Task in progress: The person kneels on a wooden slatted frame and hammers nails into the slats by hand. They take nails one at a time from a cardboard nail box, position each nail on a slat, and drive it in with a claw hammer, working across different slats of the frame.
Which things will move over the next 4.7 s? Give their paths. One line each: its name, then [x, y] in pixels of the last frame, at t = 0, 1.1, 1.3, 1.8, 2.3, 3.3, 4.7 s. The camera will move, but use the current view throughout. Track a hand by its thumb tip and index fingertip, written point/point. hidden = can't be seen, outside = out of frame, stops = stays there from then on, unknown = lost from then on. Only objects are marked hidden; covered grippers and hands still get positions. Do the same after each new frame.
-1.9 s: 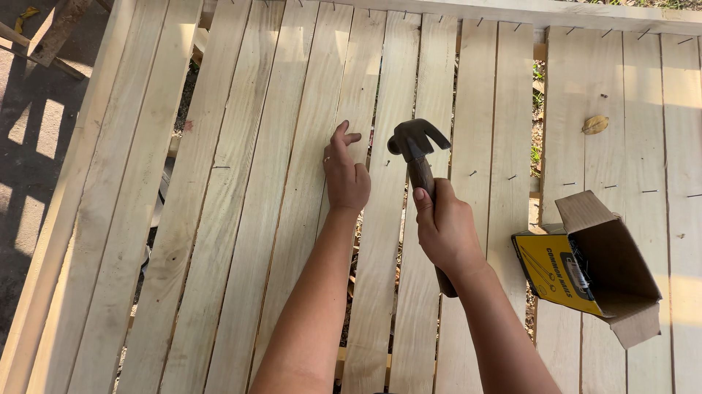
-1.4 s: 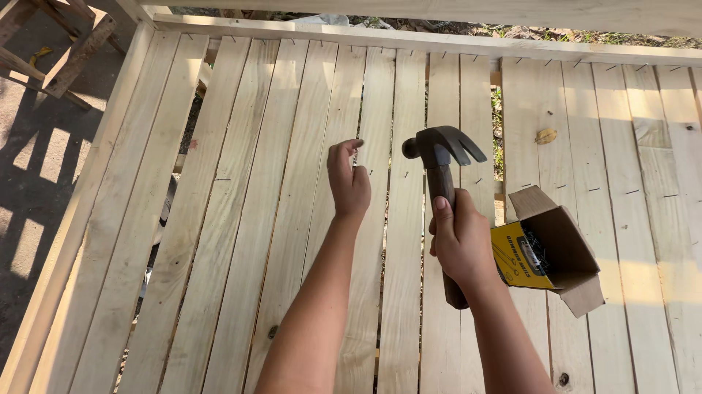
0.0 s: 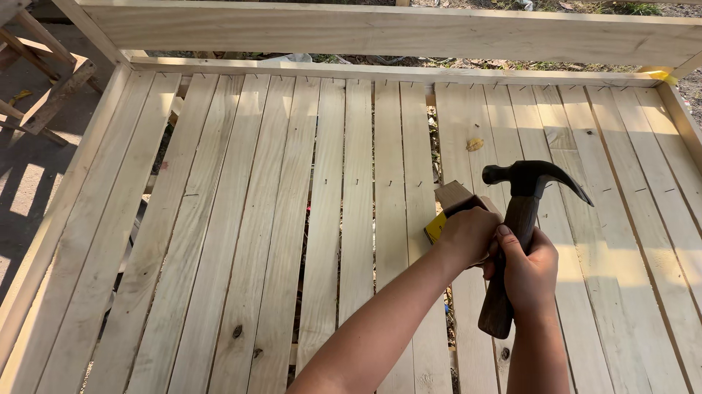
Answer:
claw hammer with wooden handle: [516, 235] [375, 219] [347, 231] [357, 240] [356, 241] [323, 205] [446, 155]
yellow cardboard nail box: [452, 217] [452, 217] [452, 217] [452, 217] [452, 217] [452, 217] [467, 246]
steel nail: hidden [348, 184] [295, 181] stops
left hand: [486, 242]/[484, 245] [357, 187]/[355, 179] [303, 181]/[302, 177] [295, 183]/[297, 180] [293, 183]/[295, 180] [301, 189]/[285, 171] [457, 212]/[451, 203]
right hand: [502, 229]/[500, 240] [361, 222]/[369, 228] [334, 232]/[341, 238] [345, 240]/[350, 247] [343, 242]/[348, 247] [310, 204]/[324, 210] [434, 131]/[437, 156]

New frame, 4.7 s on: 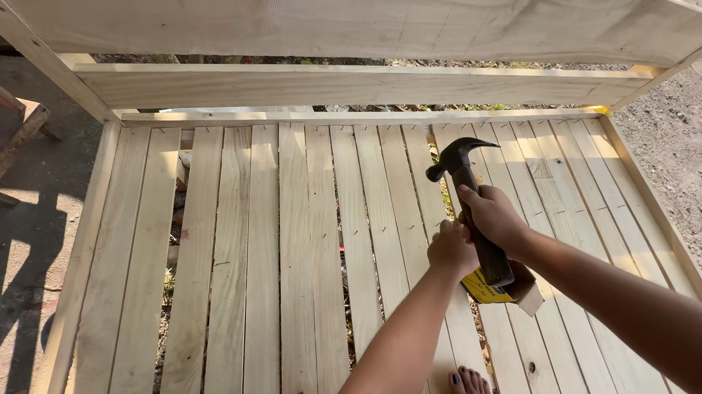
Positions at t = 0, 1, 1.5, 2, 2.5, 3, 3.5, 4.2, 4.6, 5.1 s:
claw hammer with wooden handle: [474, 208] [416, 156] [413, 171] [399, 179] [390, 187] [350, 230] [352, 231] [354, 232] [349, 235] [344, 235]
yellow cardboard nail box: [499, 285] [372, 180] [365, 177] stops
steel nail: hidden hidden hidden hidden [314, 194] [283, 240] [289, 239] stops
left hand: [472, 245]/[464, 236] [347, 180]/[343, 187] [356, 184]/[353, 177] [355, 186]/[353, 183] [313, 196]/[307, 190] [280, 239]/[277, 242] [288, 242]/[286, 245] [289, 240]/[287, 243] [298, 240]/[294, 244] [293, 246]/[286, 242]
right hand: [462, 187]/[465, 208] [416, 140]/[401, 150] [411, 163]/[400, 171] [396, 169]/[388, 179] [386, 181]/[377, 188] [341, 230]/[345, 237] [346, 232]/[349, 239] [346, 235]/[350, 241] [344, 241]/[349, 242] [341, 243]/[344, 239]

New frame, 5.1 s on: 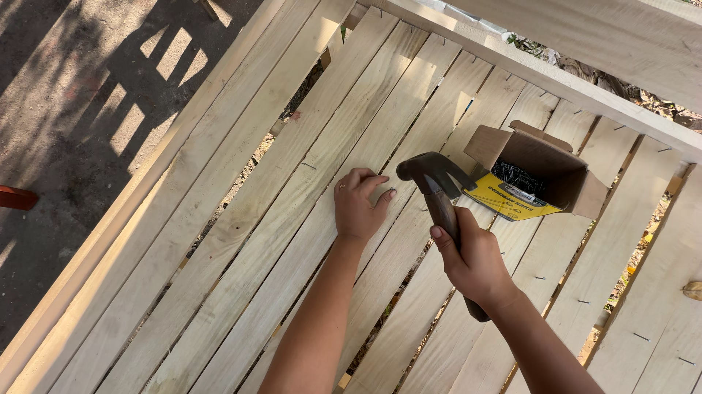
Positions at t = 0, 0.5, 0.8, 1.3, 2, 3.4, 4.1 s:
claw hammer with wooden handle: [445, 223] [448, 218] [457, 222] [600, 240] [585, 245] [471, 230] [439, 245]
left hand: [385, 194]/[382, 185] [352, 194]/[352, 171] [359, 178]/[361, 153] [491, 166]/[491, 154] [489, 157]/[486, 153] [361, 161]/[360, 156] [358, 170]/[353, 172]
right hand: [435, 230]/[442, 226] [435, 233]/[443, 225] [445, 220]/[452, 224] [598, 228]/[583, 240] [580, 234]/[566, 246] [465, 228]/[458, 233] [433, 242]/[428, 245]

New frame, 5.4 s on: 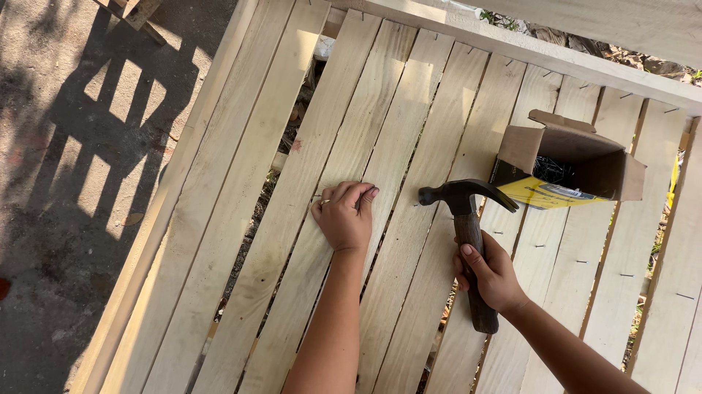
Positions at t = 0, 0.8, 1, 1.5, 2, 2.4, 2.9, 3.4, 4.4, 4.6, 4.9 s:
claw hammer with wooden handle: [471, 245] [444, 216] [427, 225] [446, 210] [639, 207] [628, 210] [628, 215] [628, 170] [412, 241] [420, 241] [419, 242]
steel nail: hidden hidden hidden hidden hidden hidden hidden [514, 86] [332, 165] [338, 171] [338, 172]
left hand: [373, 188]/[369, 189] [374, 200]/[368, 189] [347, 204]/[339, 187] [344, 196]/[334, 179] [518, 151]/[521, 143] [472, 148]/[466, 143] [493, 152]/[491, 149] [479, 105]/[486, 94] [348, 170]/[346, 171] [351, 175]/[346, 175] [349, 178]/[345, 178]
right hand: [465, 245]/[454, 243] [433, 229]/[446, 226] [417, 233]/[426, 224] [438, 219]/[444, 218] [615, 206]/[618, 212] [609, 211]/[605, 214] [604, 214]/[607, 218] [597, 168]/[592, 177] [394, 244]/[401, 246] [403, 243]/[410, 237] [403, 241]/[409, 237]

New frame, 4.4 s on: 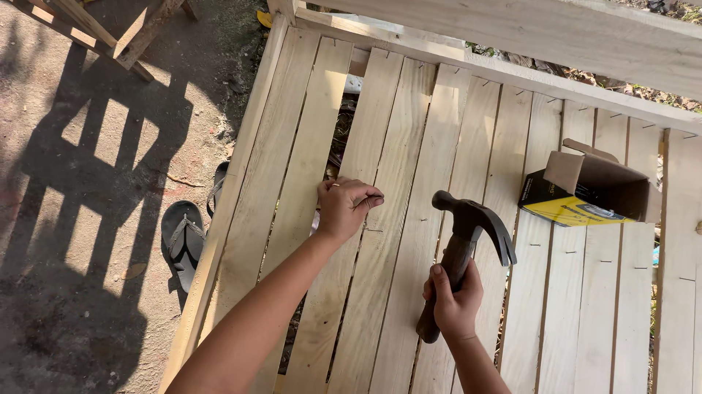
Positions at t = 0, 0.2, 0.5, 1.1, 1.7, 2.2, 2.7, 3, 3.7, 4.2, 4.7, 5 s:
claw hammer with wooden handle: [454, 260] [460, 259] [458, 260] [457, 259] [436, 259] [447, 247] [420, 258] [497, 249] [642, 259] [632, 257] [593, 210] [475, 190]
steel nail: [376, 198] [382, 203] [382, 204] [384, 207] [388, 211] [385, 214] [385, 214] [385, 214] hidden hidden hidden hidden
steel nail: hidden hidden hidden hidden hidden hidden hidden hidden hidden hidden [556, 205] [448, 185]
left hand: [382, 199]/[379, 200] [385, 203]/[380, 204] [383, 206]/[379, 206] [387, 208]/[382, 208] [389, 212]/[381, 213] [376, 215]/[385, 193] [352, 200]/[370, 163] [401, 179]/[422, 167] [529, 185]/[529, 180] [539, 181]/[538, 182] [540, 211]/[544, 208] [446, 187]/[446, 174]
right hand: [437, 266]/[443, 267] [444, 263]/[448, 257] [443, 261]/[446, 256] [441, 259]/[444, 254] [422, 265]/[431, 259] [433, 257]/[441, 252] [414, 257]/[422, 250] [485, 246]/[487, 250] [625, 249]/[622, 262] [618, 246]/[613, 259] [558, 213]/[571, 205] [444, 200]/[458, 180]

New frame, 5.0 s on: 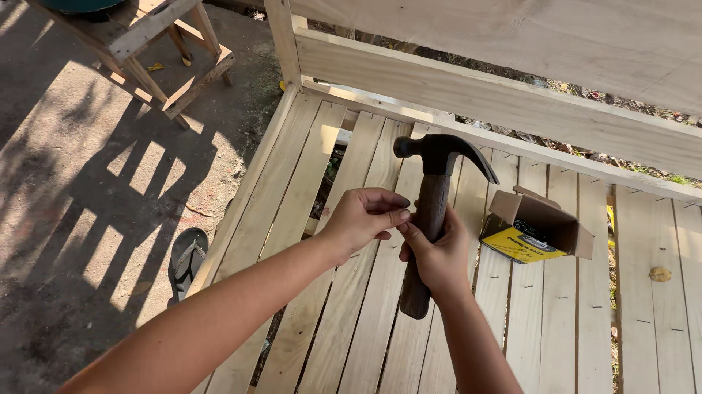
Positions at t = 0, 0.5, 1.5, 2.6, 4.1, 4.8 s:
claw hammer with wooden handle: [427, 217] [390, 260] [385, 275] [375, 268] [611, 209] [592, 217]
steel nail: [408, 213] [321, 221] [339, 230] [341, 231] hidden hidden
left hand: [405, 215]/[407, 205] [323, 225]/[320, 220] [339, 230]/[333, 231] [331, 259]/[332, 218] [507, 227]/[510, 226] [484, 227]/[479, 227]
right hand: [402, 223]/[414, 209] [372, 261]/[379, 254] [368, 283]/[376, 274] [360, 270]/[370, 270] [587, 213]/[595, 214] [573, 213]/[572, 215]

